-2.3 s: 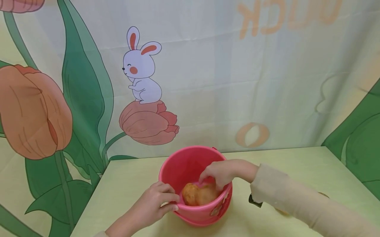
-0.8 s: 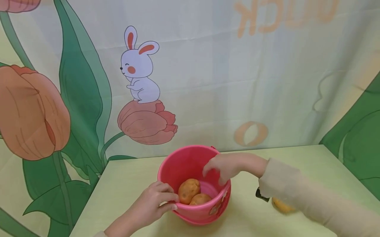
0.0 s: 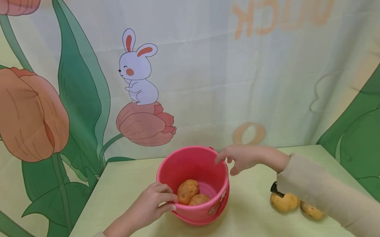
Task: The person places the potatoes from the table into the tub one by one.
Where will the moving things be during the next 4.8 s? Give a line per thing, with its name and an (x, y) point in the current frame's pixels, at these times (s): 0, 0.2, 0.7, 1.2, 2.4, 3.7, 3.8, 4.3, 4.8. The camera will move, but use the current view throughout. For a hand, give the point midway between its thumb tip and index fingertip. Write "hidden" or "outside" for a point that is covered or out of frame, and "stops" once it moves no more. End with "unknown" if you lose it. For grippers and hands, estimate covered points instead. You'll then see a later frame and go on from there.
right hand: (220, 167) (223, 166) (235, 160) (244, 165) (261, 176) (271, 183) (272, 183) (276, 184) (279, 186)

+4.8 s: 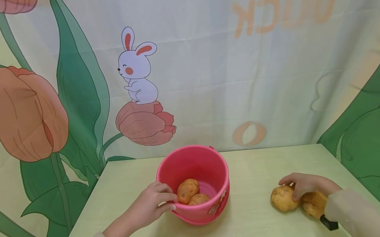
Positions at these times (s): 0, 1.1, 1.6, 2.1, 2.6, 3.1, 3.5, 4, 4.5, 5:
oval yellow potato: (285, 198) (284, 198) (283, 197) (284, 193) (282, 189) (280, 187) (277, 185) (271, 182) (264, 177) (256, 172)
right hand: (280, 186) (279, 188) (279, 186) (279, 183) (277, 180) (274, 178) (270, 176) (265, 173) (260, 169) (253, 164)

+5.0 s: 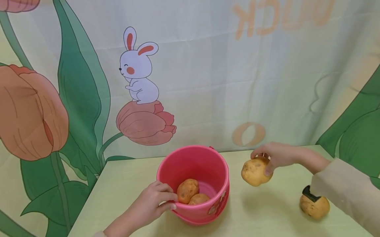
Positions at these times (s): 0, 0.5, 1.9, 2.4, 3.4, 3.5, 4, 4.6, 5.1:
oval yellow potato: (256, 172) (250, 166) (226, 163) (217, 168) (208, 179) (208, 180) (206, 182) (207, 185) (208, 186)
right hand: (253, 164) (248, 159) (224, 156) (215, 161) (206, 171) (206, 172) (204, 174) (204, 175) (206, 177)

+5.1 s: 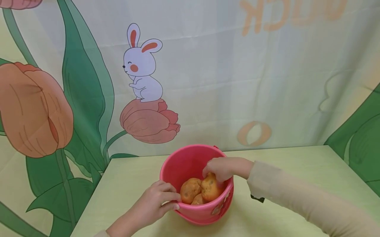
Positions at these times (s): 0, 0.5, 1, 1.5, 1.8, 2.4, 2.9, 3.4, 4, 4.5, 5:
right hand: (209, 178) (210, 178) (210, 177) (212, 174) (214, 173) (221, 168) (233, 162) (244, 161) (251, 162) (254, 164) (256, 166)

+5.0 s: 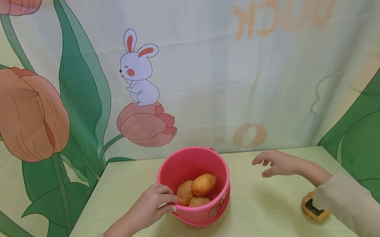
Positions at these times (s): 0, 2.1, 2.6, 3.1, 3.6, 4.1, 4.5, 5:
right hand: (251, 167) (271, 181) (275, 183) (280, 186) (284, 186) (290, 186) (294, 186) (301, 187)

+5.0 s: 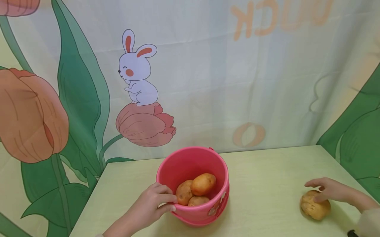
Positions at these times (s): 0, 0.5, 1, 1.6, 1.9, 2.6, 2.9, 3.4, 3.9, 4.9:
large blemished yellow potato: (315, 205) (315, 205) (315, 205) (315, 206) (312, 205) (310, 205) (308, 204) (306, 204) (304, 203) (300, 193)
right hand: (300, 186) (302, 187) (302, 188) (303, 187) (302, 186) (298, 186) (296, 186) (293, 187) (291, 186) (286, 178)

